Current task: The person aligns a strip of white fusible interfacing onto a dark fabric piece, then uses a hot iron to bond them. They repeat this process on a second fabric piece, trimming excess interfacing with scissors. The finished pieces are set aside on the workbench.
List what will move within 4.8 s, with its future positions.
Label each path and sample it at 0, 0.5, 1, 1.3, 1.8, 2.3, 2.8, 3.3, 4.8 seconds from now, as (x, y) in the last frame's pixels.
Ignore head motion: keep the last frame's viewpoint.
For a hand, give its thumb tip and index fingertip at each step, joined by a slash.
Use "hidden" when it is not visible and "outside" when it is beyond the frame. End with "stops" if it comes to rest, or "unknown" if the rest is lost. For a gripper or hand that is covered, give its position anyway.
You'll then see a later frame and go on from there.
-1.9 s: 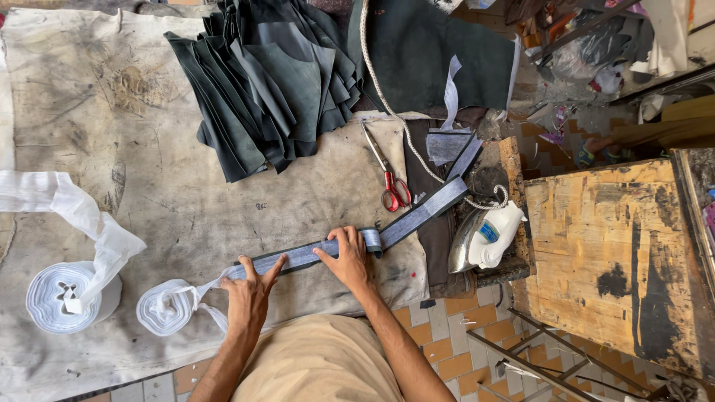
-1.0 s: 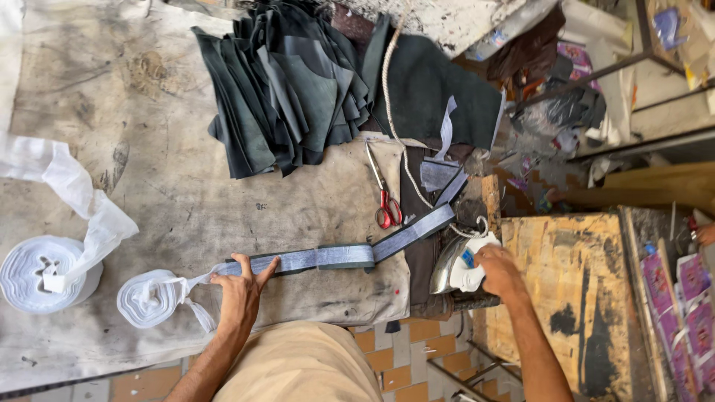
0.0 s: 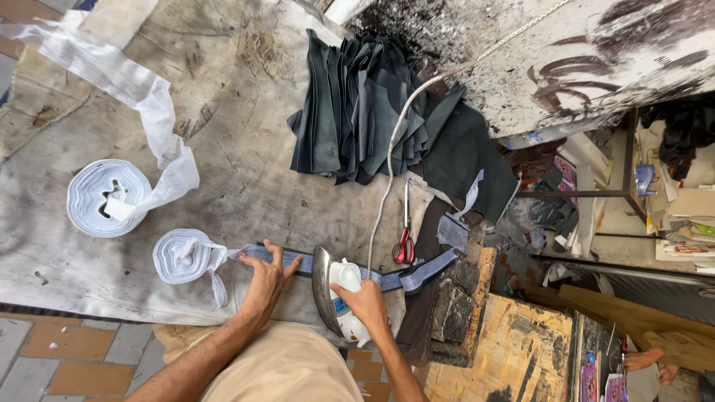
white and steel clothes iron: (342, 297) (352, 281) (353, 252) (353, 263) (360, 307) (298, 275) (295, 247) (306, 218) (306, 238)
small roll of white interfacing: (182, 256) (182, 256) (182, 256) (182, 256) (182, 256) (182, 256) (182, 256) (182, 235) (181, 233)
left hand: (275, 274)/(300, 250) (264, 269)/(268, 232) (278, 231)/(275, 206) (276, 239)/(274, 215) (261, 279)/(258, 246) (239, 262)/(245, 240) (236, 242)/(249, 209) (236, 208)/(233, 194) (242, 221)/(227, 218)
right hand: (333, 285)/(346, 294) (342, 280)/(355, 293) (347, 258)/(352, 266) (345, 266)/(354, 274) (362, 310)/(370, 319) (304, 287)/(311, 276) (298, 262)/(304, 257) (298, 237)/(299, 236) (299, 250)/(306, 249)

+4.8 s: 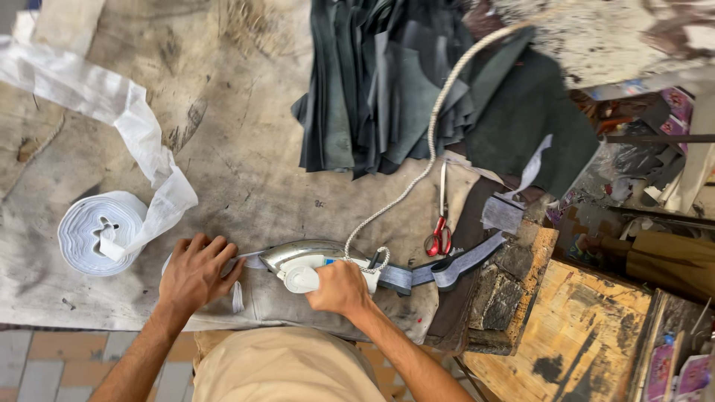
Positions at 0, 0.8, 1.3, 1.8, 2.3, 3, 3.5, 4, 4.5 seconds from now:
white and steel clothes iron: (316, 269) (385, 323) (470, 332) (486, 318) stops
red-handled scissors: (441, 219) (441, 219) (441, 219) (441, 219) (441, 219) (441, 219) (432, 223) (427, 226) (318, 346)
small roll of white interfacing: (188, 268) (179, 266) (168, 259) stops
dark fabric strip with white interfacing: (395, 278) (395, 278) (393, 296) (388, 297) (365, 308) (370, 316) (378, 311) (368, 321) (350, 305)
left hand: (242, 259)/(227, 257) (252, 310)/(238, 304) (293, 302)/(304, 275) (304, 319)/(302, 307) (286, 334)/(280, 313) (286, 341)/(289, 313) (276, 338)/(286, 329) (262, 361)/(298, 337) (232, 332)/(262, 301)
right hand: (308, 285)/(317, 281) (400, 394)/(406, 380) (496, 382)/(486, 372) (523, 362)/(509, 347) (381, 325)/(383, 304) (406, 289)/(416, 279) (437, 276)/(457, 268) (427, 265)/(439, 265) outside

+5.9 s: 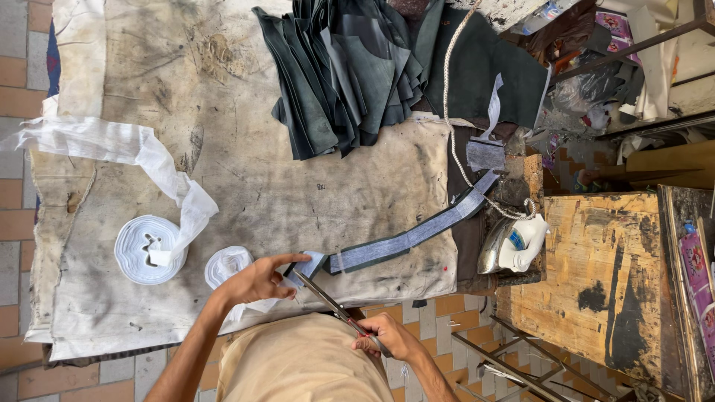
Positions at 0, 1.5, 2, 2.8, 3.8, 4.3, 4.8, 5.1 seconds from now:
red-handled scissors: (341, 313) (330, 286) (410, 308) (415, 269) (425, 259) (421, 258) (429, 251) (430, 250)
dark fabric strip with white interfacing: (391, 246) (362, 236) (382, 234) (418, 215) (424, 211) stops
left hand: (297, 293)/(311, 257) (269, 259)/(264, 243) (289, 257)/(288, 241) (353, 253)/(358, 234) (356, 253)/(365, 231) (354, 252)/(361, 231) stops
right hand: (353, 344)/(367, 346) (332, 303)/(337, 329) (419, 320)/(413, 343) (424, 276)/(427, 291) (434, 268)/(447, 287) (430, 267)/(441, 283) (437, 259)/(454, 277) (436, 261)/(454, 279)

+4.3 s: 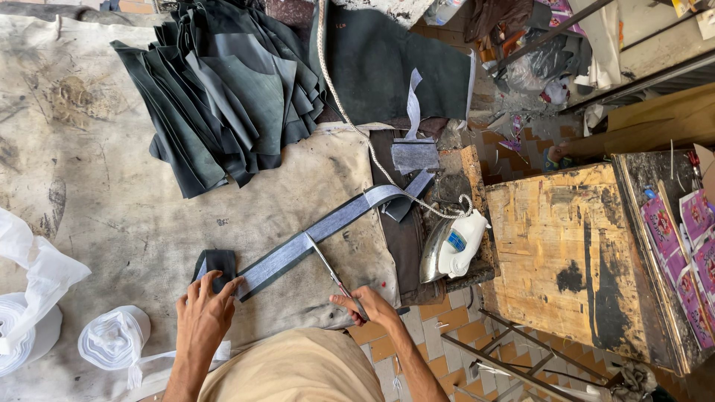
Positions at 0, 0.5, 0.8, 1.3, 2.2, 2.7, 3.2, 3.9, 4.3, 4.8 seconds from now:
red-handled scissors: (340, 285) (341, 278) (339, 278) (334, 272) (321, 266) (360, 288) (352, 298) (339, 282) (342, 283) (385, 287)
dark fabric strip with white interfacing: (313, 236) (311, 234) (312, 234) (304, 230) (297, 225) (311, 221) (304, 250) (302, 249) (293, 257) (332, 234)
left hand: (233, 301)/(239, 276) (230, 299)/(240, 275) (230, 299)/(240, 276) (227, 297)/(234, 277) (213, 296)/(221, 274) (316, 244)/(324, 216) (275, 287)/(282, 258) (265, 284)/(272, 261) (257, 288)/(265, 262) (335, 255)/(344, 228)
right hand: (333, 300)/(353, 315) (332, 293)/(358, 309) (328, 297)/(356, 312) (339, 289)/(355, 306) (322, 283)/(341, 297) (368, 297)/(371, 323) (353, 310)/(365, 332) (339, 295)/(350, 319) (337, 299)/(356, 317) (389, 297)/(391, 324)

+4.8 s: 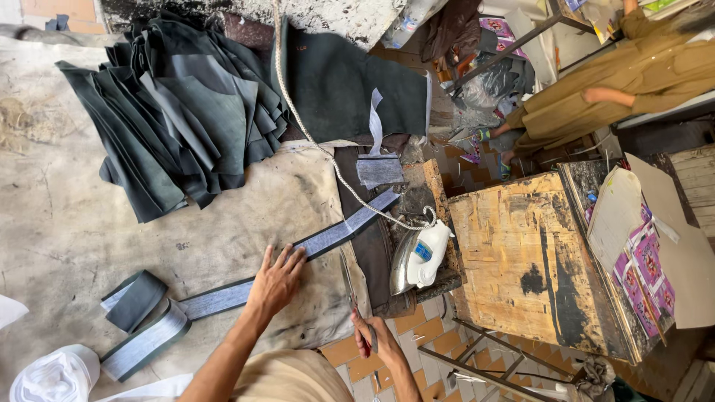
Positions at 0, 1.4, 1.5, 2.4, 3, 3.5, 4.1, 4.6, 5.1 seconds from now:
red-handled scissors: (353, 304) (307, 287) (307, 284) (340, 295) (254, 239) stops
dark fabric strip with white interfacing: (296, 254) (252, 263) (251, 263) (247, 262) (207, 319) (210, 306) (83, 343) (193, 305) (64, 350)
short dark interfaced fabric piece: hidden (319, 230) (319, 230) (319, 230) (335, 226) (267, 264) (49, 355) hidden hidden
short dark interfaced fabric piece: (218, 299) (218, 299) (218, 299) (218, 299) (218, 299) (218, 299) (186, 331) (208, 346) (57, 346)
short dark interfaced fabric piece: (145, 342) (145, 342) (145, 342) (145, 342) (145, 342) (145, 342) (145, 342) (145, 342) (161, 343)
left hand: (300, 275)/(309, 247) (219, 305)/(223, 285) (218, 305)/(223, 284) (232, 282)/(227, 264) (215, 331)/(219, 304) (197, 300)/(218, 287) (104, 340)/(97, 328) (179, 302)/(186, 284) (60, 353)/(73, 334)
right hand: (358, 314)/(361, 342) (311, 296)/(327, 322) (310, 296)/(324, 321) (334, 317)/(347, 331) (316, 224)/(347, 218) (268, 269)/(283, 236) (200, 326)/(200, 314) (205, 335)/(186, 320) (177, 365)/(170, 330)

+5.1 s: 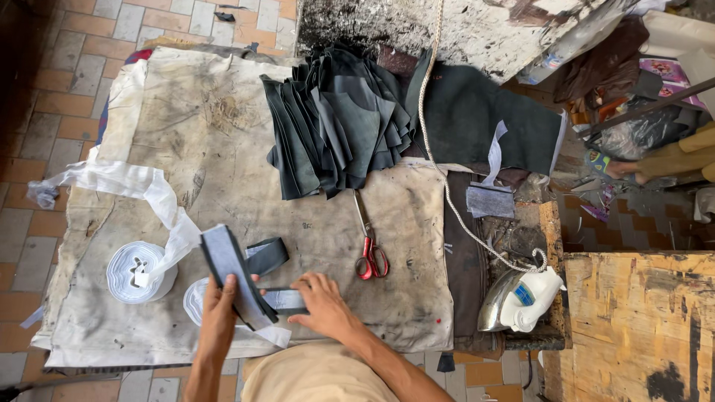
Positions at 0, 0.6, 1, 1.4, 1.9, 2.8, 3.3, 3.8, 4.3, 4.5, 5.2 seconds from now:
dark fabric strip with white interfacing: (235, 277) (239, 283) (276, 279) (299, 297) (234, 294) (317, 285) (336, 310) (372, 303) (507, 218) (505, 192) (492, 195)
short dark interfaced fabric piece: (284, 299) (294, 301) (289, 282) (299, 296) (233, 294) hidden hidden hidden hidden hidden hidden
left hand: (233, 277)/(241, 268) (230, 282)/(238, 273) (266, 272)/(284, 267) (294, 288)/(300, 281) (227, 295)/(234, 287) (317, 283)/(315, 270) (345, 310)/(344, 295) (372, 311)/(369, 294) (338, 267)/(329, 273) (340, 259)/(328, 270) (320, 259)/(301, 283)
right hand: (295, 319)/(298, 288) (301, 309)/(286, 280) (289, 311)/(291, 270) (302, 281)/(311, 259) (278, 270)/(278, 254) (327, 267)/(328, 262) (349, 267)/(346, 253) (406, 283)/(401, 271) (529, 206)/(530, 197) (537, 178)/(541, 173) (355, 150)/(374, 137)

